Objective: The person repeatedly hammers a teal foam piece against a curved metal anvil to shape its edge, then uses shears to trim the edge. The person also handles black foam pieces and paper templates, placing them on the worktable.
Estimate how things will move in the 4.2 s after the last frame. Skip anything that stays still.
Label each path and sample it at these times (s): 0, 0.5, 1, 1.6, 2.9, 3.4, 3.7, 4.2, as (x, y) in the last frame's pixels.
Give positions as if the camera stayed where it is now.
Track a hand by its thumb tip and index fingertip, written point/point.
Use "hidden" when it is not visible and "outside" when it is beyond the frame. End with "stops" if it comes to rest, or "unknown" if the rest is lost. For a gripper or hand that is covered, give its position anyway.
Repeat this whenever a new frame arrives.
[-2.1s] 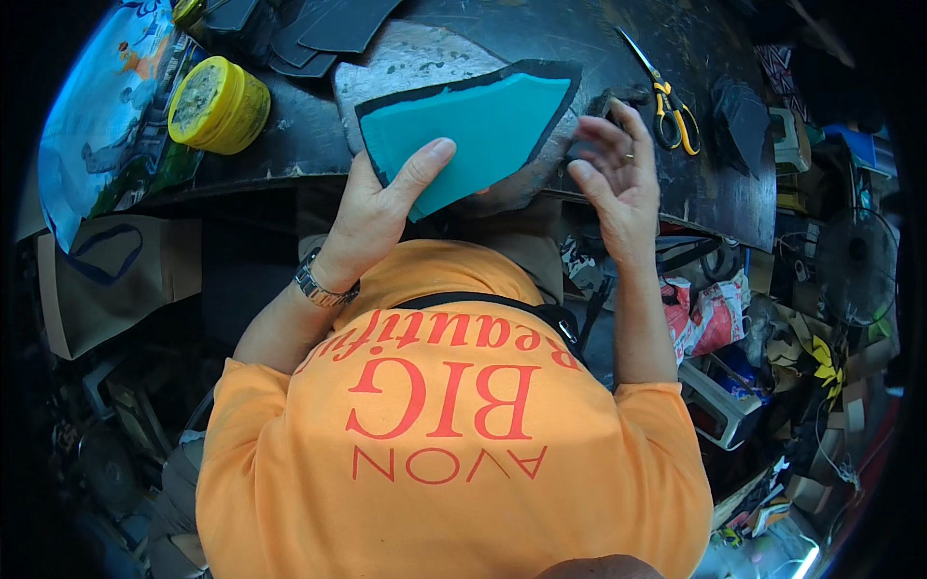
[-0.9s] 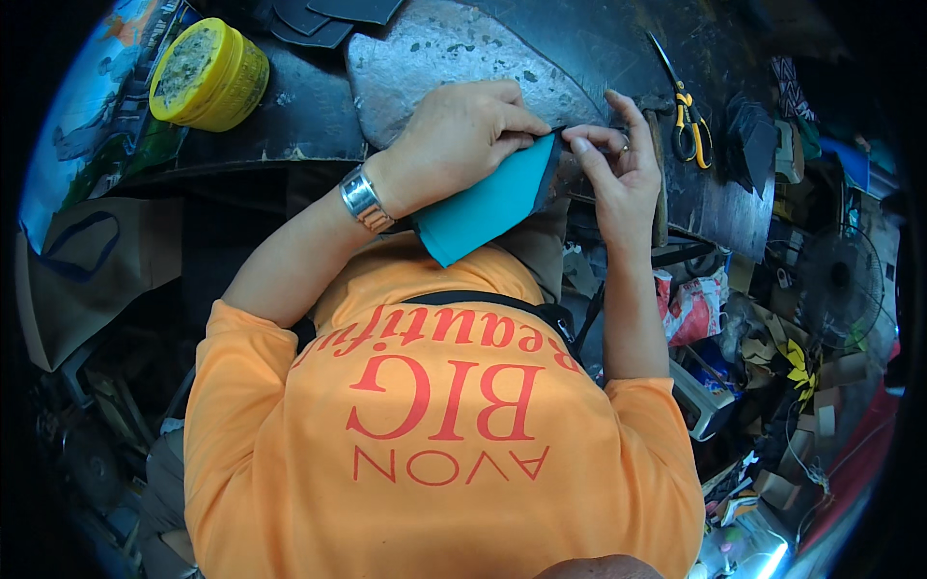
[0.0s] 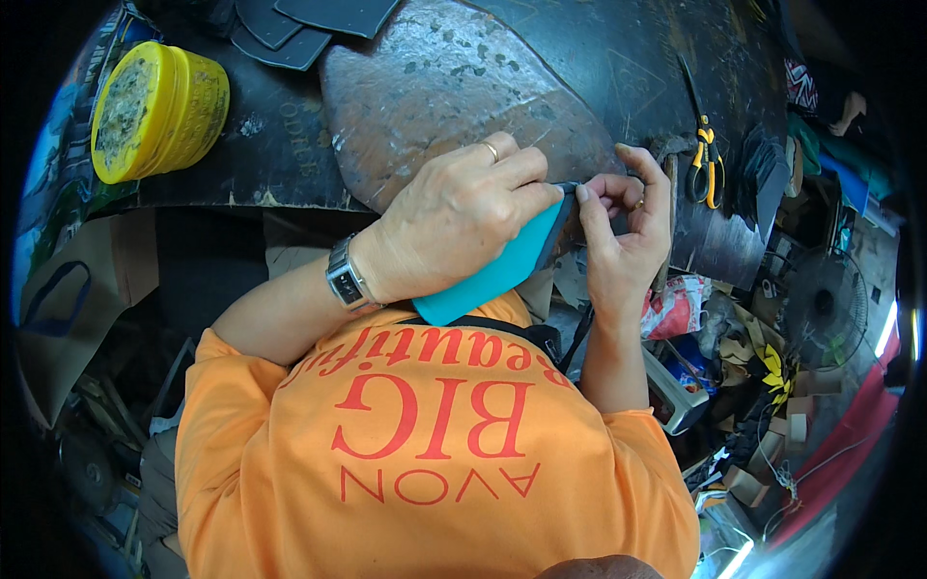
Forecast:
black foam piece with teal lining: (510, 261) (514, 262) (512, 260) (499, 256) (494, 249) (489, 249) (485, 242) (473, 235)
hammer with wooden handle: (671, 203) (671, 203) (671, 203) (674, 191) (662, 238) (591, 218) (577, 217) (572, 214)
left hand: (522, 207)/(548, 189) (523, 206)/(547, 190) (529, 204)/(549, 187) (532, 193)/(544, 180) (519, 189)/(520, 174) (512, 188)/(508, 178) (495, 195)/(504, 176) (482, 187)/(490, 167)
right hand: (586, 190)/(620, 147) (589, 190)/(616, 146) (584, 179)/(599, 138) (663, 219)/(690, 185) (613, 268)/(638, 234) (568, 255)/(585, 226) (556, 250)/(593, 205) (542, 247)/(581, 201)

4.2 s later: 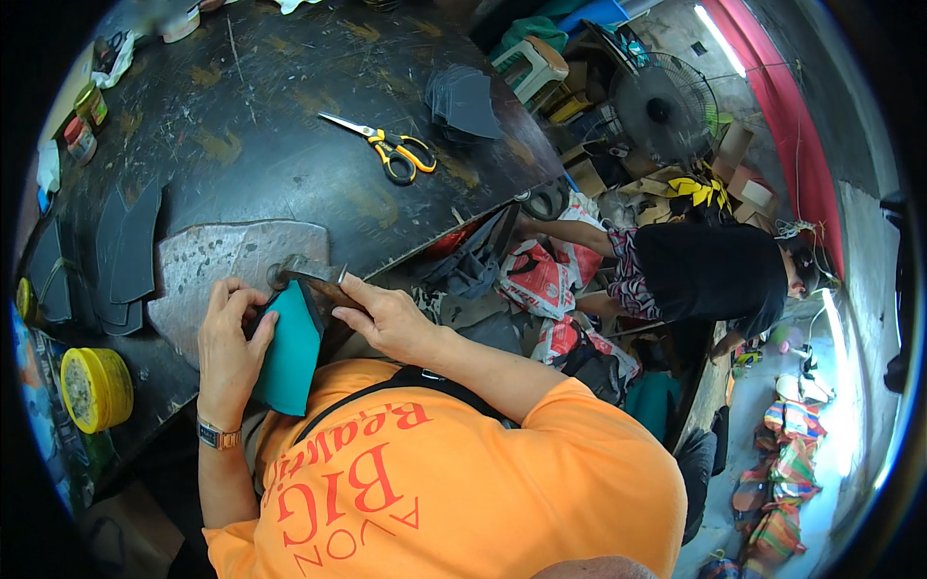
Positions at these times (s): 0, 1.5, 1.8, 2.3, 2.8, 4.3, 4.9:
black foam piece with teal lining: (287, 347) (251, 298) (263, 292) (266, 293) (292, 309) (242, 300) (248, 292)
hammer with wooden handle: (324, 282) (287, 255) (282, 253) (293, 260) (348, 252) (309, 266) (327, 230)
left hand: (267, 317)/(259, 303) (246, 272)/(237, 261) (289, 324)/(249, 264) (286, 325)/(248, 260) (320, 337)/(277, 282) (223, 279)/(212, 249) (229, 281)/(213, 256)
right hand: (339, 317)/(332, 268) (292, 274)/(281, 225) (289, 271)/(278, 223) (297, 284)/(282, 236) (367, 283)/(360, 236) (346, 298)/(328, 255) (351, 294)/(338, 248)

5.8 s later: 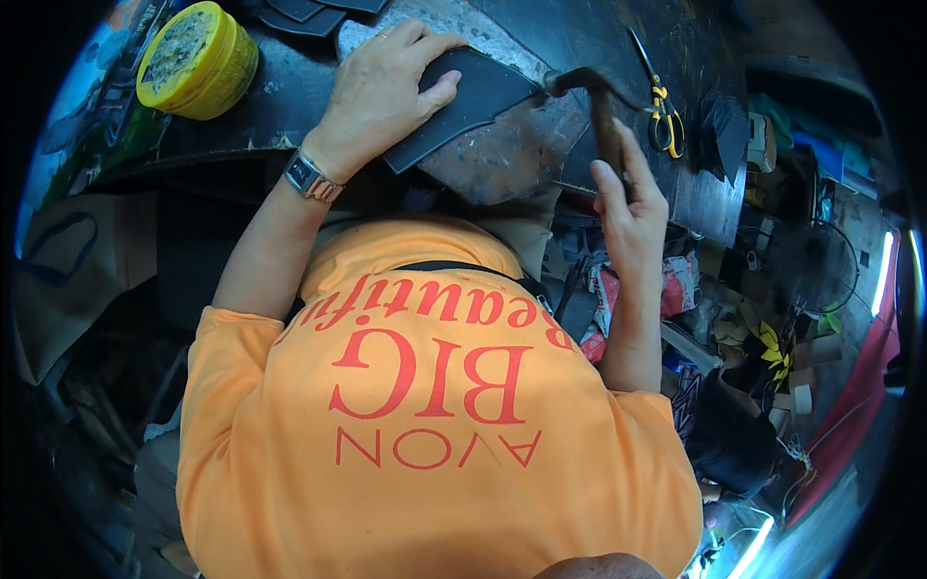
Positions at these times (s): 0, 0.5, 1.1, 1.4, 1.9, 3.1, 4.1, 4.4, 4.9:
black foam piece with teal lining: (466, 101) (464, 102) (463, 100) (576, 122) (743, 134) (730, 138) stops
black foam piece with teal lining: outside outside outside outside outside (437, 112) (464, 111) (464, 121) (461, 127)
hammer with wooden handle: (603, 119) (612, 137) (620, 137) (626, 154) stops
yellow-and-black scissors: (659, 98) (659, 98) (659, 98) (659, 98) (659, 98) (659, 98) (585, 180) (551, 206) (551, 207)
left hand: (454, 77)/(459, 43) (453, 73)/(462, 38) (448, 70)/(451, 41) (535, 104)/(546, 65) (476, 114)/(481, 99) (443, 57)/(468, 40) (486, 78)/(505, 36) (493, 88)/(513, 46) (493, 90)/(514, 48)
right hand: (592, 169)/(614, 131) (565, 196)/(588, 150) (619, 163)/(648, 140) (570, 156)/(611, 99) (742, 147)/(771, 146) (510, 127)/(484, 101) (592, 223)/(586, 205) (561, 247)/(555, 236) (564, 248)/(560, 237)

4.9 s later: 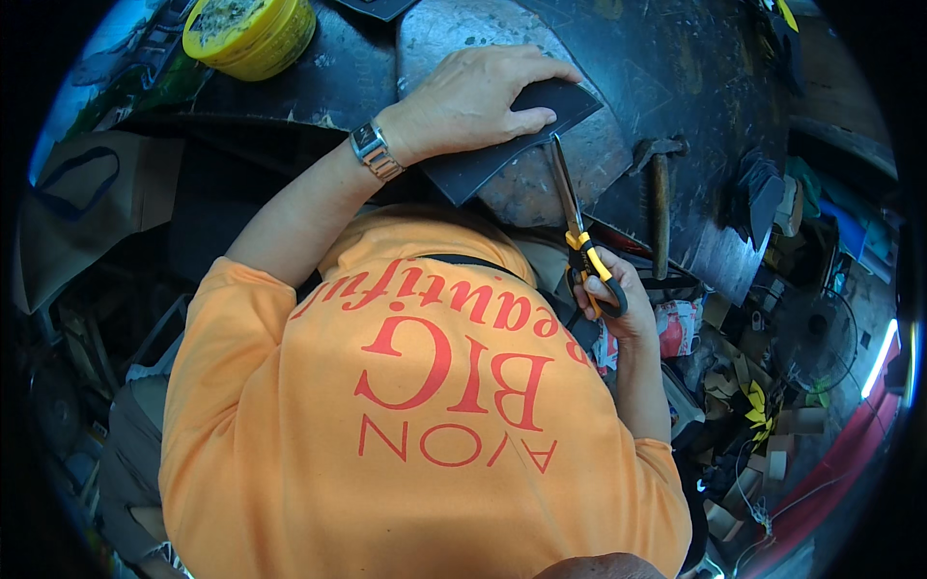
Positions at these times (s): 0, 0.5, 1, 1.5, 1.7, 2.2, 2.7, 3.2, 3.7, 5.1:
black foam piece with teal lining: (507, 142) (506, 144) (507, 145) (529, 141) (531, 132) (534, 153) (502, 194) (514, 209) stops
hammer with wooden handle: (660, 200) (660, 200) (660, 200) (660, 200) (660, 200) (657, 185) (603, 178) (608, 190) (608, 192) (608, 170)
yellow-and-black scissors: (578, 239) (578, 239) (577, 239) (715, 198) (695, 171) (695, 162) stops
left hand: (546, 111)/(575, 74) (547, 112)/(570, 76) (547, 111)/(575, 72) (532, 162)/(587, 87) (529, 147)/(586, 84) (551, 106)/(603, 72) (519, 136)/(541, 110) (542, 159)/(545, 120) (540, 142)/(558, 126) (540, 144)/(559, 123)
right hand: (581, 280)/(579, 268) (578, 281)/(580, 269) (574, 281)/(580, 269) (699, 216)/(706, 219) (692, 200)/(704, 201) (649, 213)/(671, 182) (610, 210)/(619, 177) (593, 220)/(605, 187) (593, 223)/(602, 197) (591, 201)/(608, 174)

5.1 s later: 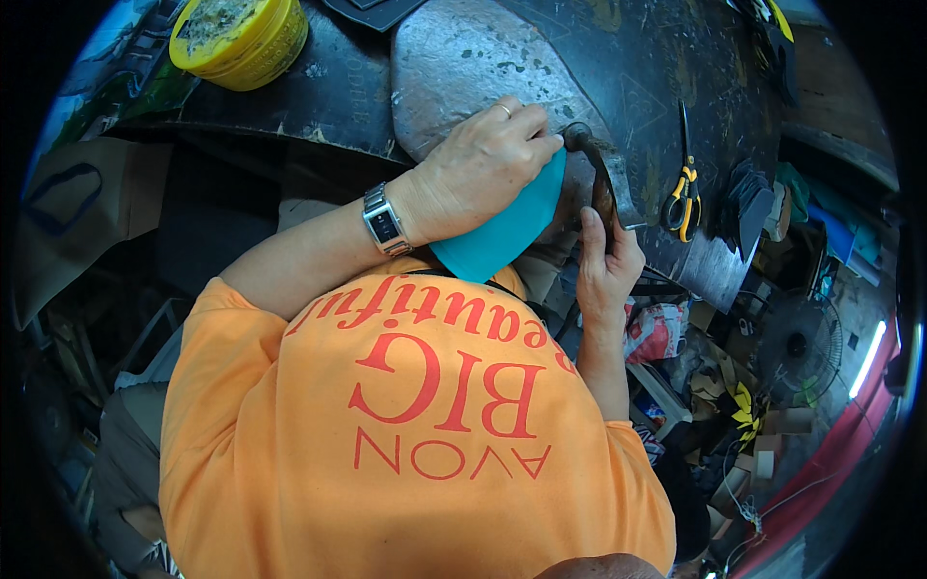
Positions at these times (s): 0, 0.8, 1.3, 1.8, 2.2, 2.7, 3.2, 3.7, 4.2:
hammer with wooden handle: (601, 185) (652, 181) (611, 173) (606, 169) (686, 195) (599, 172) (599, 177) (611, 180) (591, 185)
left hand: (534, 159)/(554, 139) (526, 162)/(541, 146) (528, 163)/(540, 146) (524, 159)/(531, 136) (523, 166)/(521, 150) (523, 161)/(527, 146) (519, 169)/(517, 151) stops
right hand: (582, 215)/(600, 188) (610, 210)/(616, 188) (600, 205)/(606, 186) (594, 202)/(599, 187) (628, 222)/(648, 181) (589, 205)/(600, 178) (582, 213)/(590, 193) (589, 221)/(598, 197) (572, 222)/(582, 200)

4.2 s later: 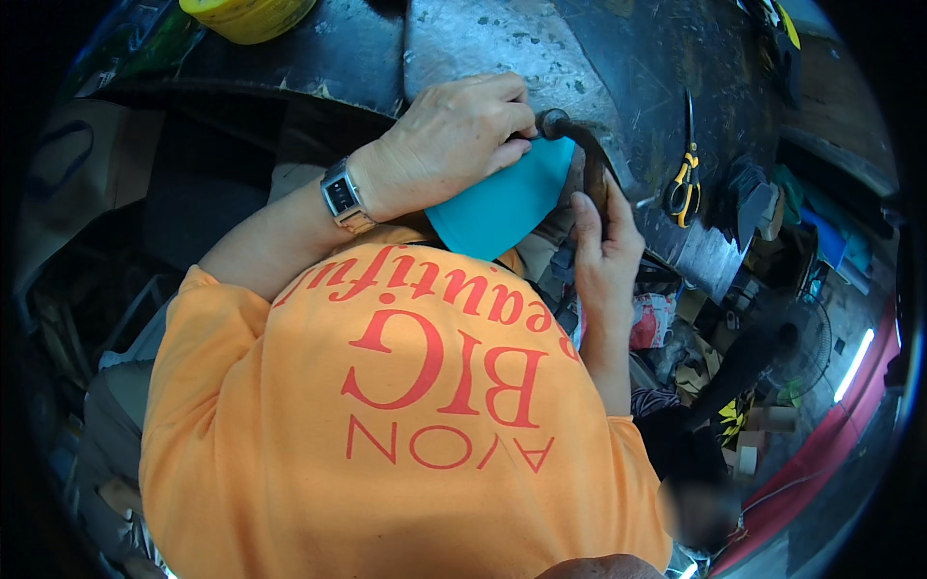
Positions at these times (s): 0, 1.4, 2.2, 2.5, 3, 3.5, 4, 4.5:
black foam piece with teal lining: (507, 197) (501, 199) (520, 183) (559, 173) (506, 120) (510, 123) (516, 121) (556, 102)
hammer with wooden handle: (594, 165) (578, 168) (552, 161) (645, 166) (590, 182) (582, 187) (633, 175) (634, 165)
left hand: (522, 144)/(522, 128) (519, 162)/(555, 70) (486, 220)/(537, 167) (507, 165)/(532, 141) (516, 99)/(515, 57) (520, 101)/(521, 60) (518, 98)/(515, 60) (533, 81)/(530, 62)
right hand: (575, 199)/(585, 177) (564, 201)/(573, 181) (552, 190)/(564, 162) (628, 202)/(659, 171) (591, 215)/(609, 184) (568, 214)/(583, 188) (614, 197)/(628, 180) (614, 189)/(655, 157)

